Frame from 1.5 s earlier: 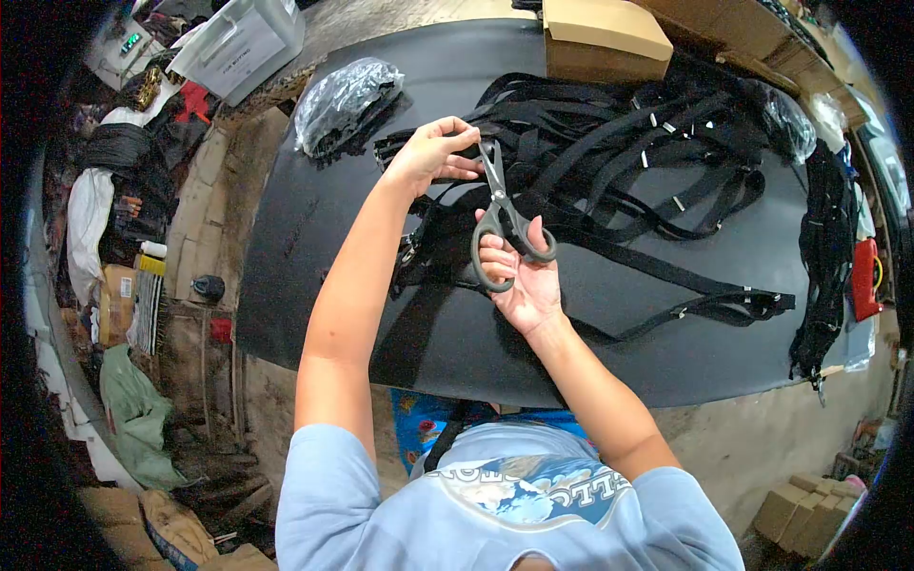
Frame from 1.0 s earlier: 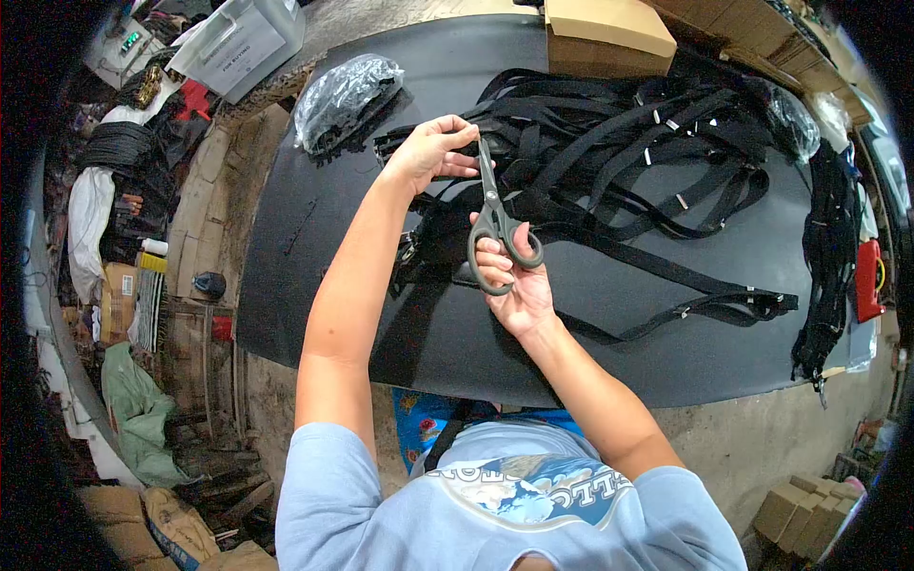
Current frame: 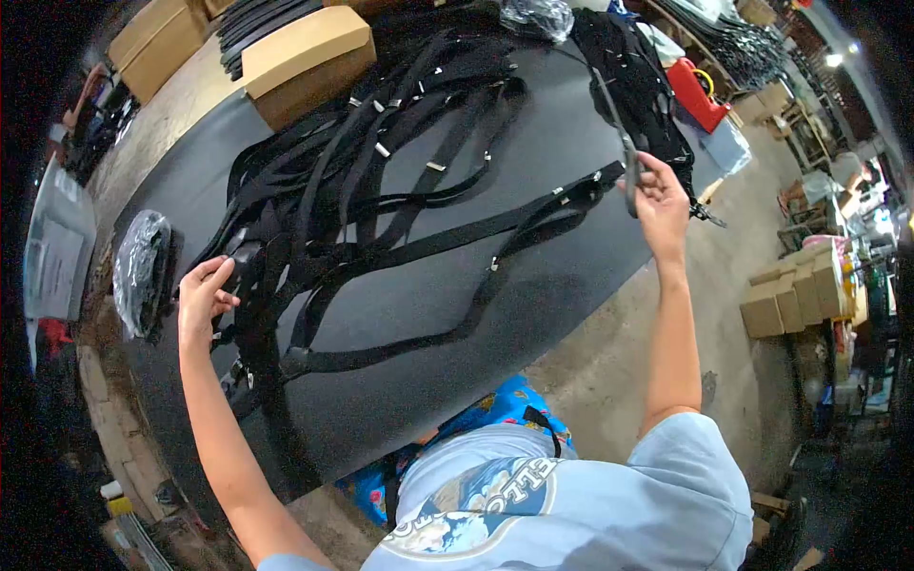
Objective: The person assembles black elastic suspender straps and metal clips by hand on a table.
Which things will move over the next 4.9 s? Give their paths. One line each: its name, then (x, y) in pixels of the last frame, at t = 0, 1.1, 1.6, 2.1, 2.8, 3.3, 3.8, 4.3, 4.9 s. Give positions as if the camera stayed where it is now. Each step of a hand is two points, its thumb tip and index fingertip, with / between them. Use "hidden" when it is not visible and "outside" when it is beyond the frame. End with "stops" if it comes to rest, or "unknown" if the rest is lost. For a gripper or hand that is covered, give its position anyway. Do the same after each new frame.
gray-handled scissors: (626, 146) (645, 197) (635, 213) stops
black suspenders with metal clips: (246, 266) (248, 257) (248, 257) (248, 257) (248, 257) (248, 257) (251, 258) (254, 260) (264, 254)
black suspenders with metal clips: (304, 268) (304, 268) (295, 283) (270, 309) (268, 332) (265, 305) stops
black plastic hanger tab: (176, 409) (176, 409) (176, 409) (176, 409) (176, 409) (179, 391) (200, 315) (261, 284) (216, 295)
left hand: (229, 256)/(228, 261) (212, 281)/(209, 267) (223, 353)/(216, 338) (209, 362)/(218, 356) (203, 422)/(198, 419) (181, 396)/(174, 399) (187, 336)/(179, 329) (198, 334)/(186, 331) (195, 280)/(178, 262)
right hand: (629, 182)/(639, 154) (659, 187)/(656, 175) (399, 278)/(368, 273) (238, 320)/(232, 313) (252, 341)/(246, 334) (230, 349)/(222, 341) (201, 350)/(203, 346) (267, 298)/(260, 287) (235, 305)/(247, 315)

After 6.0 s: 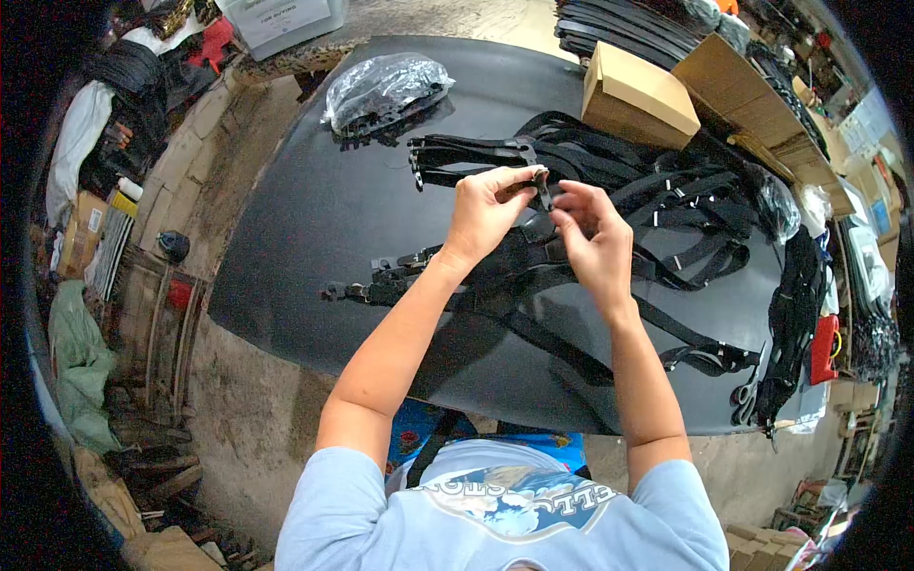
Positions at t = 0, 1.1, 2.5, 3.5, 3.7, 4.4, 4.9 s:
black suspenders with metal clips: (543, 214) (536, 216) (551, 235) (549, 224) (548, 216) (516, 201) (513, 205)
black plastic hanger tab: (541, 187) (533, 182) (551, 217) (551, 232) (542, 232) (375, 212) (369, 233)
left hand: (532, 192)/(539, 168) (530, 189)/(528, 176) (531, 245)/(535, 229) (534, 259)/(533, 240) (524, 257)/(526, 237) (396, 200)/(390, 196) (349, 134)/(332, 138)
right hand: (555, 210)/(557, 191) (550, 218)/(539, 202) (563, 212)/(554, 217) (539, 247)/(538, 229) (529, 247)/(525, 229) (491, 172)/(495, 132) (492, 250)/(485, 239)

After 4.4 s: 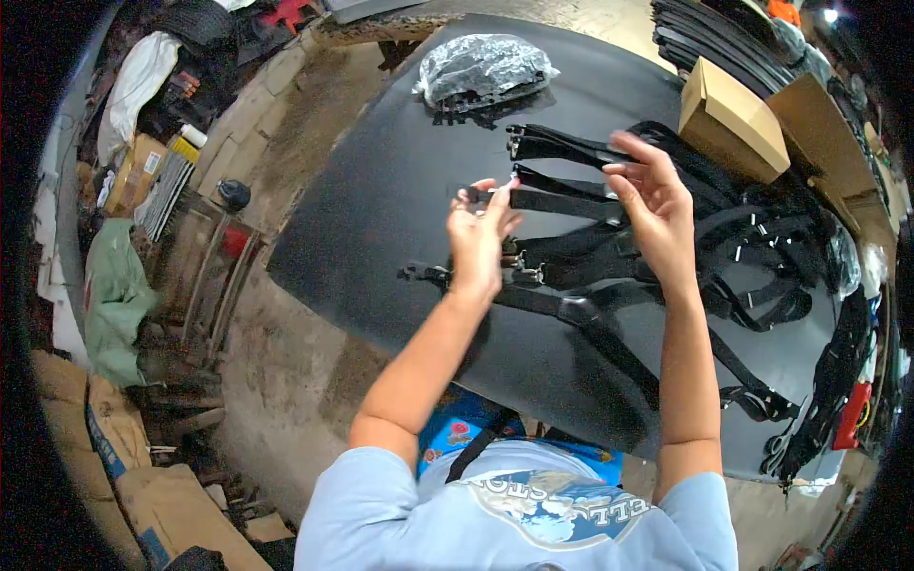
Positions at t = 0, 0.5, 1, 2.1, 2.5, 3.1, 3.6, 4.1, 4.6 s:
black plastic hanger tab: (473, 197) (460, 216) stops
black plastic hanger tab: hidden (444, 108) (426, 112) (374, 168) (366, 170) (403, 194) (513, 128) (655, 187) (700, 242)
black plastic hanger tab: hidden hidden (441, 120) (384, 203) (387, 202) (376, 181) stops
black plastic hanger tab: hidden hidden (443, 124) (399, 166) stops
left hand: (501, 190)/(493, 183) (444, 109)/(425, 110) (419, 124)/(417, 125) (384, 119)/(385, 110) (392, 120)/(393, 118) (389, 142)/(386, 140) (472, 146)/(478, 146) (507, 156)/(517, 148) (575, 109)/(549, 83)
right hand: (612, 182)/(621, 141) (591, 260)/(586, 247) (629, 280)/(624, 266) (540, 269)/(530, 252) (477, 271)/(473, 245) (433, 194)/(426, 191) (533, 121)/(523, 111) (691, 204)/(681, 197) (709, 275)/(688, 285)

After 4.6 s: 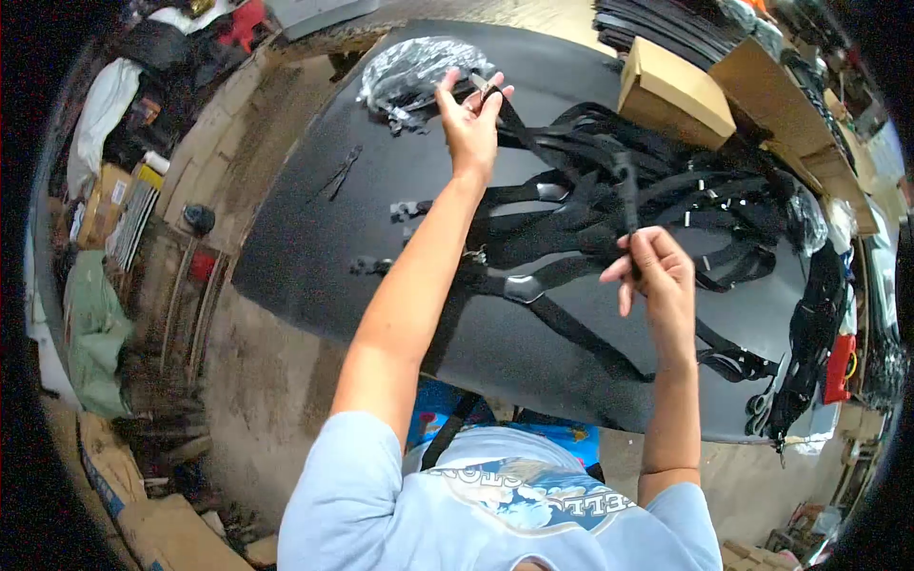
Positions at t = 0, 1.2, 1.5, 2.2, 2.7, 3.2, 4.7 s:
black suspenders with metal clips: (567, 166) (603, 205) (596, 205) (605, 214) (581, 221) (592, 227) (608, 248)
black plastic hanger tab: (628, 200) (605, 183) (601, 191) (604, 180) (580, 178) (590, 201) (630, 238)
left hand: (499, 95)/(473, 74) (604, 178)/(627, 160) (598, 182)/(615, 166) (599, 211)/(613, 195) (593, 197)/(593, 181) (596, 226)/(596, 235) (619, 276)/(621, 253)
right hand: (641, 230)/(623, 244) (630, 196)/(610, 215) (622, 213)/(618, 198) (637, 211)/(638, 191) (604, 243)/(599, 222) (602, 258)/(599, 240) (653, 241)/(644, 239)

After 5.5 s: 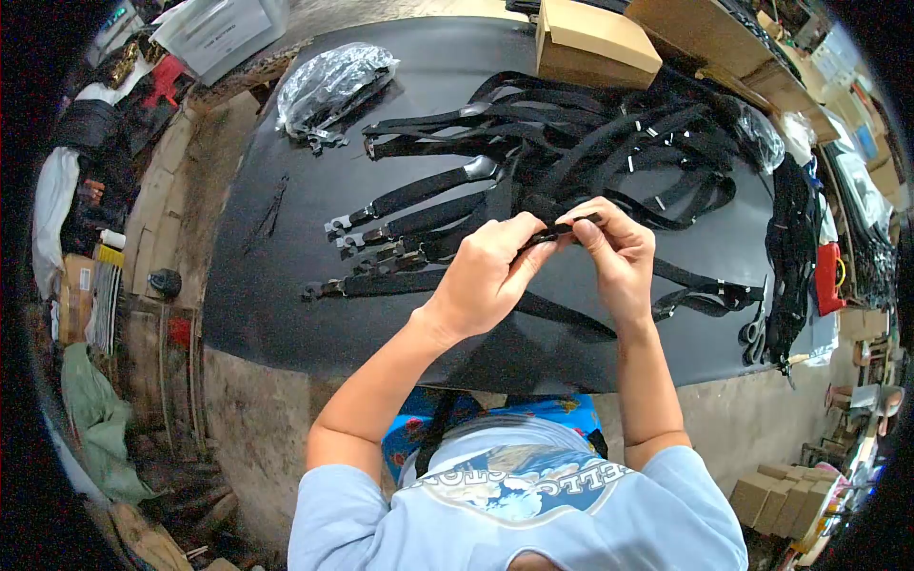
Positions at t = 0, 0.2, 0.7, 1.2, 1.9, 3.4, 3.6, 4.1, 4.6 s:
black suspenders with metal clips: (538, 220) (546, 221) (546, 203) (486, 169) stops
black suspenders with metal clips: (473, 113) (473, 113) (473, 113) (473, 113) (473, 113) (470, 111) (472, 111) (464, 134) (487, 142)
black plastic hanger tab: (566, 227) (564, 236) (536, 227) (412, 174) (336, 227) stops
black plastic hanger tab: (266, 214) (266, 214) (266, 214) (266, 214) (270, 213) (527, 246) (524, 245) (553, 224) (525, 157)
left hand: (551, 250)/(546, 235) (548, 259)/(547, 241) (519, 249)/(527, 221) (419, 177)/(407, 165) (268, 223)/(256, 226) (369, 128)/(375, 130) (362, 111)/(371, 117) (367, 110)/(368, 111) (482, 121)/(465, 74)
right hand: (570, 226)/(561, 223) (562, 246)/(561, 225) (556, 228)/(539, 216) (458, 194)/(464, 121) (518, 212)/(500, 178) (559, 258)/(547, 246) (555, 255)/(548, 244) (567, 239)/(561, 224) (556, 195)/(543, 189)

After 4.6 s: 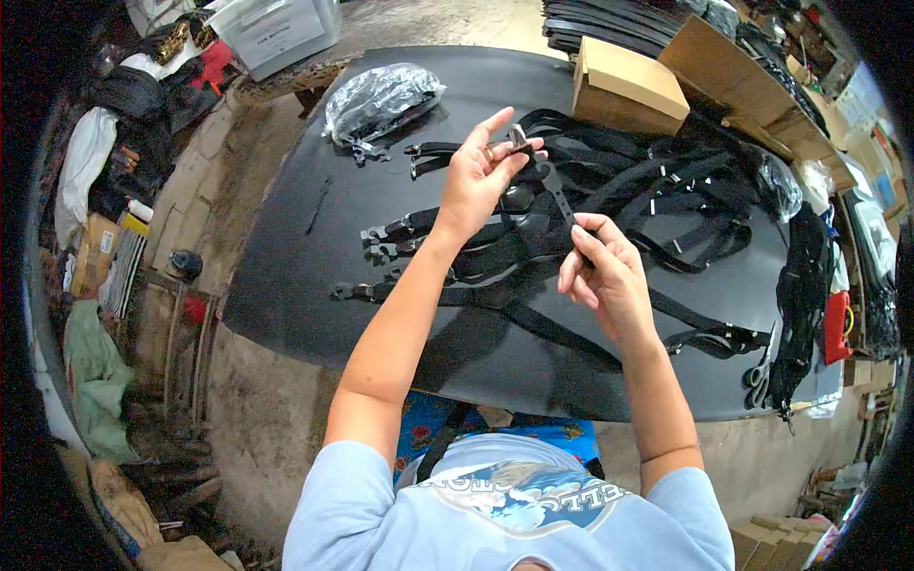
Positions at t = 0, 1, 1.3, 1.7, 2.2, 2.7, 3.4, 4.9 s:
black suspenders with metal clips: (521, 174) (534, 197) (545, 199) (552, 206) (555, 213) (544, 226) (552, 234) (548, 255)
black plastic hanger tab: (556, 191) (568, 206) (571, 203) (565, 201) (562, 196) (552, 189) (557, 233) (575, 267)
left hand: (520, 154)/(509, 110) (541, 181)/(546, 146) (554, 197)/(559, 162) (551, 210)/(560, 186) (553, 219)/(565, 195) (543, 201)/(548, 194) (559, 243)/(564, 239) (555, 283)/(554, 268)
right hand: (580, 228)/(569, 222) (593, 242)/(581, 234) (589, 222)/(581, 208) (587, 217)/(586, 185) (579, 235)/(577, 225) (563, 249)/(554, 237) (571, 242)/(566, 232) (580, 271)/(574, 263)

